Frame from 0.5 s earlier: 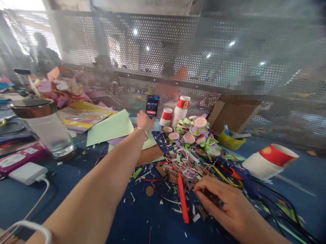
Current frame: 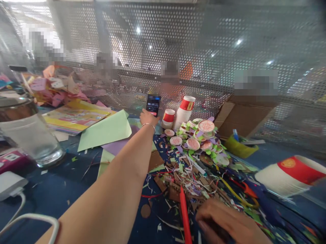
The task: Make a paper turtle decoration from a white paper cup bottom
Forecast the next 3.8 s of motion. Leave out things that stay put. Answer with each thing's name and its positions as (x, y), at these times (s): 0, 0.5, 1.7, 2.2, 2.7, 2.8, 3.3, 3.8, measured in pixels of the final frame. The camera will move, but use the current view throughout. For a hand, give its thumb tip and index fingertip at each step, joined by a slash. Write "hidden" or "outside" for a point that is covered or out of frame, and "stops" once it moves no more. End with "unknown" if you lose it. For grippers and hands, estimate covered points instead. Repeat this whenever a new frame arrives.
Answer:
black smartphone: (153, 106) (154, 106) (81, 207) (82, 214) stops
left hand: (153, 114)/(148, 112) (157, 120)/(148, 110) (79, 227)/(82, 163) unknown

